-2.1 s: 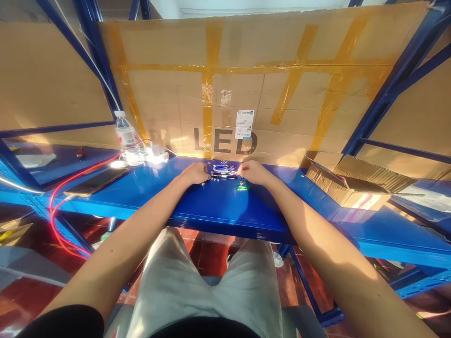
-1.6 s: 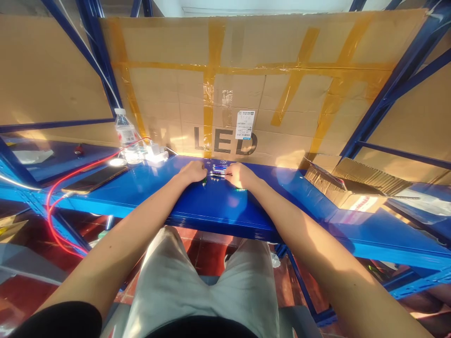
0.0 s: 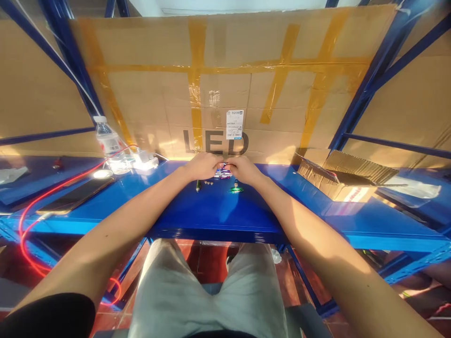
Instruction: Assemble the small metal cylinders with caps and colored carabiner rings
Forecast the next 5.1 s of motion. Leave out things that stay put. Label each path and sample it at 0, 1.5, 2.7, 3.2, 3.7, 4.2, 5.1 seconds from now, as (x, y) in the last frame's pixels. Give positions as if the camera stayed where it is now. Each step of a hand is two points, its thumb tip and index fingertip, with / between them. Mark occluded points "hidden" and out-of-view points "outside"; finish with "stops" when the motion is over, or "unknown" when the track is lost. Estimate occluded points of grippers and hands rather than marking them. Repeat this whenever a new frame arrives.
small dark blue metal cylinder: (224, 161) (218, 178) (222, 175) stops
left hand: (218, 166)/(219, 170) (215, 178)/(214, 180) (211, 176)/(212, 181) (205, 177)/(208, 181) (202, 175)/(210, 179) (204, 175)/(208, 178) (194, 181)/(198, 181)
right hand: (229, 167)/(226, 172) (221, 179)/(224, 186) (226, 177)/(227, 181) (229, 176)/(229, 181) (229, 174)/(228, 180) (225, 175)/(226, 181) (227, 176)/(231, 179)

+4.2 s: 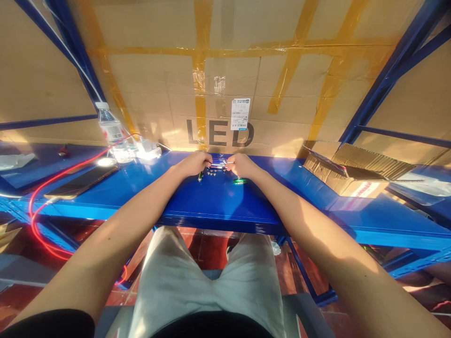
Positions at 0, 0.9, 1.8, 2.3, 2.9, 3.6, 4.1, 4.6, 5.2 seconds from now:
left hand: (206, 165)/(211, 168) (196, 171)/(201, 171) (222, 170)/(223, 174) (218, 169)/(220, 175) (212, 170)/(225, 173) (208, 170)/(220, 175) (206, 169)/(216, 174) (222, 164)/(223, 166) (224, 158)/(219, 157)
right hand: (228, 166)/(229, 172) (230, 166)/(234, 170) (233, 164)/(234, 168) (233, 164)/(235, 168) (232, 163)/(235, 169) (233, 165)/(235, 169) (233, 164)/(236, 169) (224, 166)/(231, 171) (226, 155)/(228, 154)

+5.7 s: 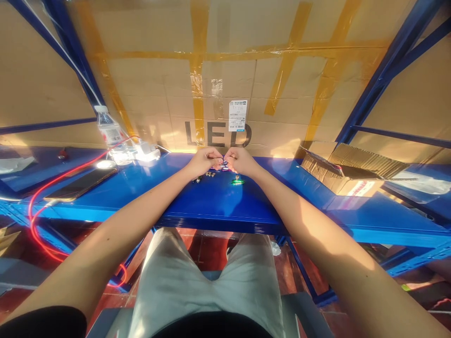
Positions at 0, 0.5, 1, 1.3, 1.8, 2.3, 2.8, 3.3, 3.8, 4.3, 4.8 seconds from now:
small dark blue metal cylinder: (225, 161) (231, 159) (244, 163) (245, 164) (236, 168) (239, 178) stops
small pink metal cylinder: hidden hidden hidden hidden hidden hidden hidden hidden hidden (213, 162) (226, 156)
left hand: (226, 161)/(221, 160) (218, 163)/(218, 159) (232, 172)/(232, 172) (231, 173)/(234, 175) (235, 172)/(231, 171) (236, 183)/(234, 181) (236, 185)/(235, 183) (216, 166)/(217, 166) (208, 169)/(211, 170) (210, 165)/(212, 163) (224, 158)/(221, 153)
right hand: (226, 161)/(225, 160) (232, 164)/(230, 161) (244, 163)/(246, 166) (244, 169)/(247, 170) (232, 170)/(245, 175) (241, 186)/(249, 180) (244, 188)/(249, 183) (243, 181)/(249, 177) (241, 172)/(249, 170) (239, 165)/(245, 165) (222, 162)/(231, 167)

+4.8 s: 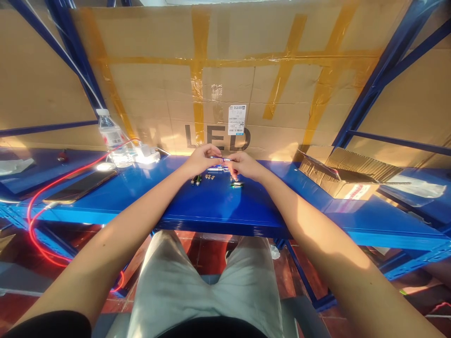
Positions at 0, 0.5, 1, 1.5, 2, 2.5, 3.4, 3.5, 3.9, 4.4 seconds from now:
small pink metal cylinder: (225, 160) (227, 165) (227, 167) (230, 164) stops
left hand: (224, 161)/(221, 156) (221, 166)/(223, 166) (223, 166)/(219, 174) (214, 168)/(216, 169) (204, 175)/(207, 177) (203, 174)/(209, 177) (210, 172)/(213, 176) (210, 172)/(213, 176) (209, 173)/(215, 176) (202, 169)/(208, 171)
right hand: (221, 165)/(230, 170) (224, 168)/(231, 169) (232, 164)/(231, 168) stops

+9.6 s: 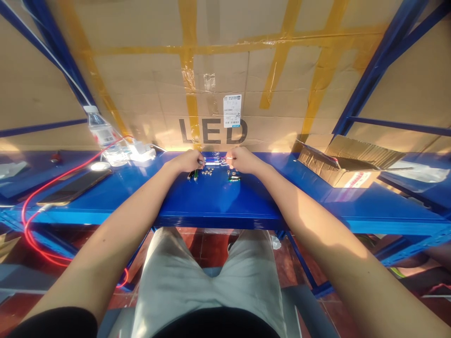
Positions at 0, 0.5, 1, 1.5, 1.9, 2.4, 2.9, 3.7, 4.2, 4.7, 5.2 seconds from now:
small pink metal cylinder: (230, 159) (230, 159) (228, 160) (229, 161) (228, 160) (228, 161) (227, 160) (222, 152) (222, 159) (230, 158) (234, 171)
left hand: (201, 168)/(203, 170) (203, 172)/(205, 171) (204, 169)/(210, 169) (197, 157)/(195, 154) (189, 172)/(187, 170) (192, 171)/(193, 171) (195, 166)/(191, 166) (220, 155)/(215, 155) (224, 159)/(219, 159) (215, 159)/(215, 158) (225, 167)/(224, 169)
right hand: (229, 162)/(231, 167) (229, 162)/(231, 167) (229, 164)/(230, 169) (229, 164)/(230, 169) (228, 164)/(229, 168) (228, 165)/(229, 168) (226, 164)/(229, 169) (223, 150)/(226, 148) (219, 160)/(224, 159) (231, 162)/(232, 160) (236, 171)/(236, 173)

